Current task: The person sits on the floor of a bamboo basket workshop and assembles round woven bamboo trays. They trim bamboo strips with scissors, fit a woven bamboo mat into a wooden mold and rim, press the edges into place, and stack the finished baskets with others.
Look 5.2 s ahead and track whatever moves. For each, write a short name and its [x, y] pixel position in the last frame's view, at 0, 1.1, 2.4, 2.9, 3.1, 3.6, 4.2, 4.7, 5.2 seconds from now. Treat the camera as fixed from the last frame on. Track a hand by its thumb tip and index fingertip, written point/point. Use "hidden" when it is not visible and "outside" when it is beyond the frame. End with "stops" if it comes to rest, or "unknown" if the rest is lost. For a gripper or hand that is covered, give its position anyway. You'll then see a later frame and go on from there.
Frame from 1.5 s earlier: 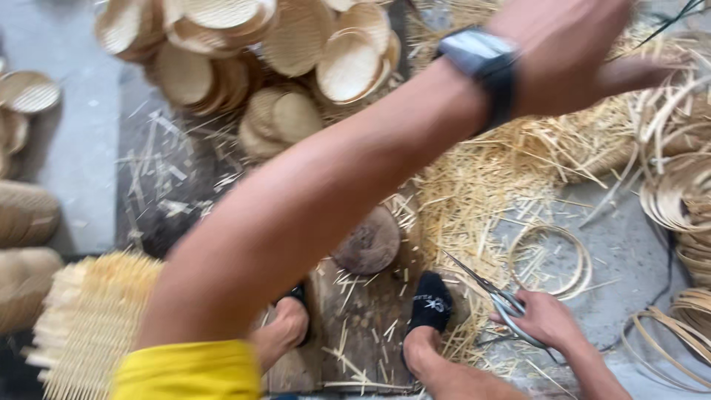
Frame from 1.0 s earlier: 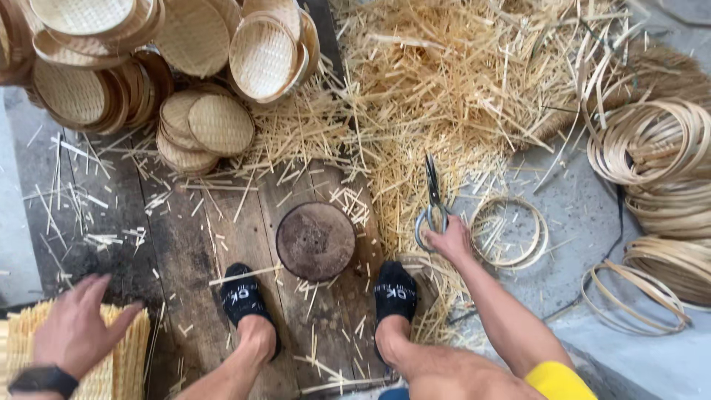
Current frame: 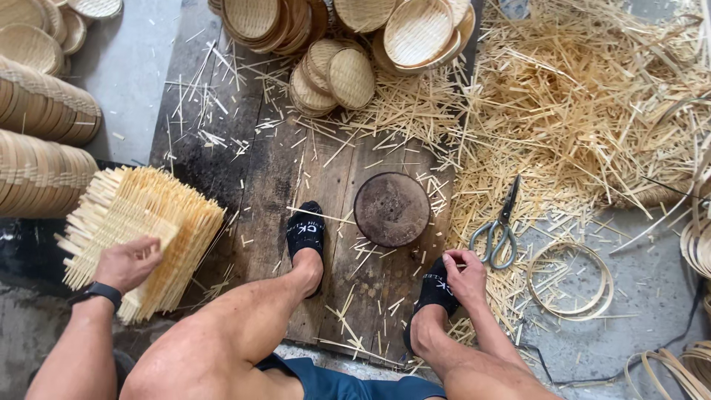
woven bamboo mat: [120, 239] [395, 208] stops
bamboo rim hoop: [570, 280] [570, 280] [570, 280] [567, 279] [595, 294] [567, 316] [462, 302] [430, 165] [411, 220]
left hand: [164, 250]/[155, 237] [355, 213]/[342, 203] [368, 256]/[367, 256] [393, 280]/[388, 277] [413, 285]/[408, 280] [501, 258]/[511, 240] [405, 170]/[400, 220] [357, 145]/[380, 151] [380, 163]/[365, 179]
right hand: [446, 257]/[448, 253] [426, 229]/[431, 223] [437, 225]/[449, 221] [524, 299]/[525, 296] [550, 305]/[549, 302] [545, 276]/[550, 263] [413, 221]/[423, 224] [499, 170]/[472, 175] [464, 182]/[480, 211]

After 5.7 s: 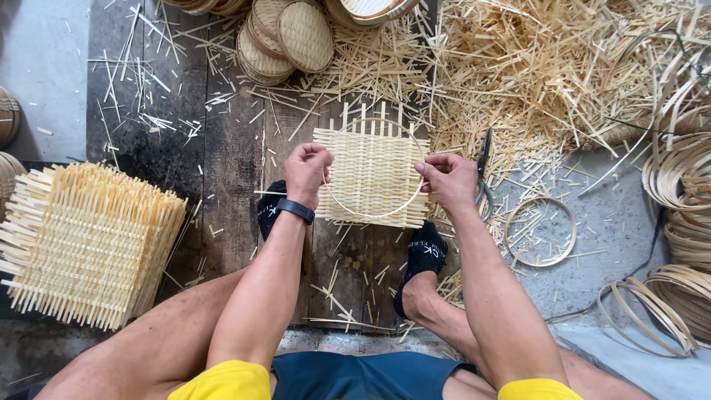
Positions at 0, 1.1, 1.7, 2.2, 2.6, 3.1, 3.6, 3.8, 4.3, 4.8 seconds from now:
round dark wooden mold: hidden hidden hidden hidden hidden hidden hidden hidden [373, 152] [369, 173]
woven bamboo mat: [372, 178] [372, 178] [372, 178] [376, 161] [376, 161] [375, 162] [371, 173] [371, 176] [386, 159] [387, 161]
bamboo rim hoop: [374, 167] [367, 178] [368, 179] [374, 172] [374, 172] [374, 173] [371, 179] [370, 181] [380, 158] [377, 168]
left hand: [329, 152]/[324, 149] [326, 171]/[321, 168] [327, 175]/[322, 171] [369, 145]/[371, 139] [374, 143]/[374, 139] [375, 145]/[376, 142] [372, 148]/[369, 151] [372, 146]/[367, 146] [369, 182]/[378, 173] [399, 186]/[366, 143]
right hand: [418, 165]/[423, 161] [408, 177]/[412, 173] [409, 182]/[414, 178] [353, 218]/[355, 170] [358, 225]/[352, 174] [351, 216]/[352, 180] [382, 150]/[382, 152] [409, 131]/[402, 131] [521, 196]/[525, 198] [458, 210]/[474, 205]

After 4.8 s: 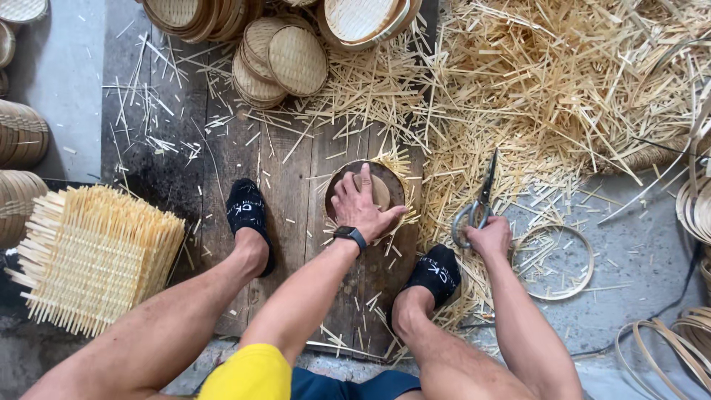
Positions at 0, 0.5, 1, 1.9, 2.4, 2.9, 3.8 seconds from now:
large metal scissors: [482, 203] [471, 223] [431, 228] [438, 206] [438, 201] [427, 194] [430, 193]
woven bamboo mat: [372, 191] [374, 209] stops
left hand: [398, 207]/[364, 163] [384, 239]/[400, 195] [378, 232]/[375, 179] [385, 238]/[383, 184] [381, 237]/[393, 187] [364, 240]/[399, 203] [367, 238]/[396, 197]
right hand: [467, 229]/[485, 224] [451, 237]/[456, 242] [418, 240]/[436, 251] [450, 214]/[464, 216] [445, 218]/[466, 212] [445, 211]/[462, 204] [445, 210]/[463, 200]

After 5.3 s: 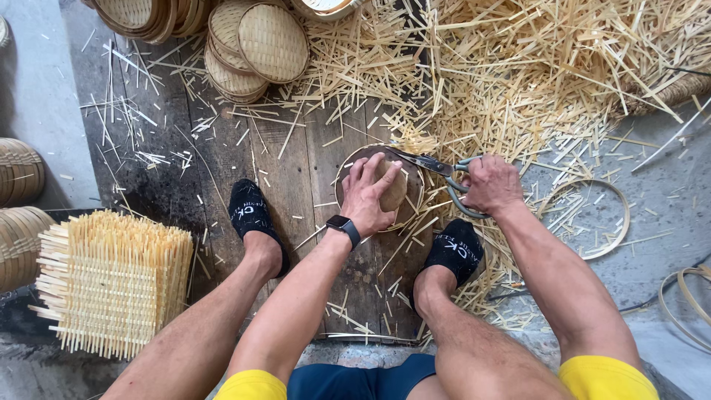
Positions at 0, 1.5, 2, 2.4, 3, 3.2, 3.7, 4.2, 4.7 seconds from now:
large metal scissors: [444, 170] [512, 165] stops
round dark wooden mold: [380, 189] [392, 203] [390, 199] [393, 199] [395, 186] [392, 180] [413, 202] [403, 210] [434, 216]
woven bamboo mat: [380, 189] [392, 201] [392, 199] [394, 200] [396, 186] [389, 178] [405, 175] [362, 186] [170, 123]
bamboo rim hoop: [380, 189] [392, 201] [392, 199] [394, 200] [396, 186] [389, 178] [405, 175] [362, 186] [170, 123]
left hand: [393, 213]/[401, 164] [393, 157]/[386, 155] [353, 178]/[346, 175] [357, 185]/[351, 183] [374, 214]/[376, 212] [364, 206]/[363, 191] [402, 179]/[403, 168] [337, 156]/[349, 157] [200, 143]/[205, 141]
right hand: [466, 179]/[478, 171] [427, 192]/[431, 195] [427, 209]/[430, 208] [431, 205]/[432, 206] [421, 209]/[423, 212] [428, 203]/[433, 193] [401, 209]/[408, 198] [449, 220]/[433, 196] [493, 227]/[470, 202]

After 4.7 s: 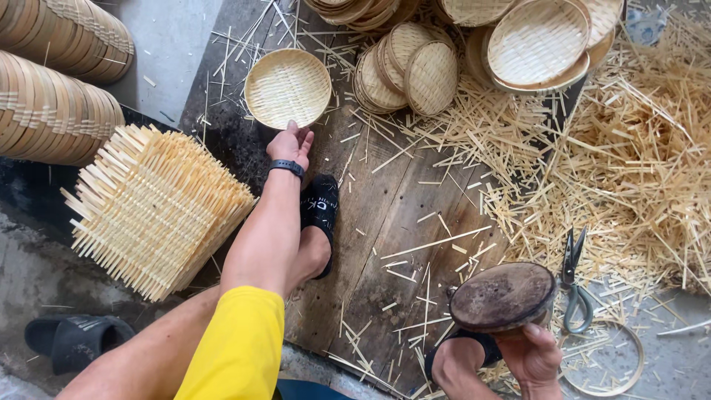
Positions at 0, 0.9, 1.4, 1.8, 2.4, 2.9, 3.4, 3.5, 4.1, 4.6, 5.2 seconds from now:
round dark wooden mold: [502, 298] [459, 240] [453, 245] [452, 244] [452, 244] hidden hidden hidden hidden hidden hidden
woven bamboo mat: [288, 89] [303, 85] stops
bamboo rim hoop: [288, 89] [303, 85] stops
woven bamboo mat: [147, 217] [147, 217] [152, 208] [153, 206] [371, 198] [454, 244] [451, 244] [450, 243] [429, 233] [417, 224] [476, 261]
bamboo rim hoop: [600, 357] [600, 357] [600, 357] [600, 357] [600, 357] [600, 357] [600, 357] [600, 357] [600, 357] [596, 355] [642, 397]
left hand: [292, 116]/[296, 116] [219, 241]/[182, 194] [208, 244]/[176, 199] [196, 239]/[175, 201] [361, 230]/[361, 225] [408, 238]/[397, 208] [400, 222]/[385, 201] [417, 254]/[398, 245] [393, 269]/[393, 269] [391, 267]/[391, 268] [578, 338]/[594, 309]
right hand: [532, 328]/[513, 293] [479, 267]/[472, 255] [477, 273]/[465, 268] [479, 277]/[464, 277] [518, 275]/[487, 268] [475, 266]/[480, 256] [470, 265]/[478, 259] [469, 264]/[478, 259] [468, 259]/[476, 255] [567, 360]/[582, 370] outside

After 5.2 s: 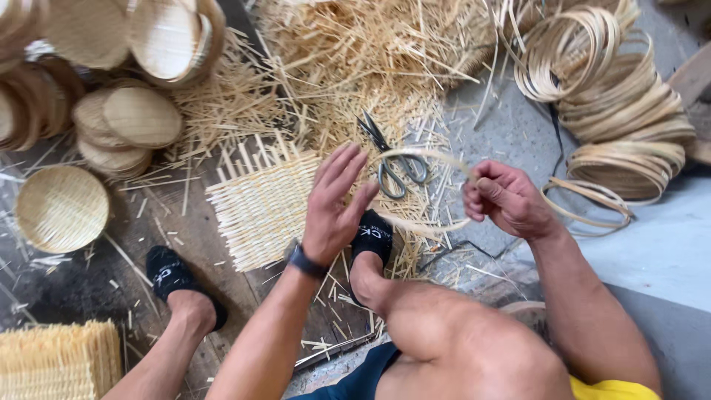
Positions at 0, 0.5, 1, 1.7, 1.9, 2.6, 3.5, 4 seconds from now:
bamboo rim hoop: [422, 191] [348, 266] [327, 270] [283, 224] [284, 221] [278, 202] [286, 208] [291, 206]
left hand: [367, 193]/[358, 166] [278, 181]/[304, 212] [227, 176]/[255, 218] [211, 181]/[213, 204] [221, 181]/[219, 209] [236, 202]/[234, 200] [253, 215]/[246, 211] [258, 213]/[252, 209]
right hand: [479, 185]/[470, 184] [311, 208]/[312, 195] [265, 217]/[271, 207] [314, 149]/[298, 174] [314, 155]/[309, 181] [325, 182]/[324, 173] [329, 187]/[329, 180] [333, 187]/[334, 177]

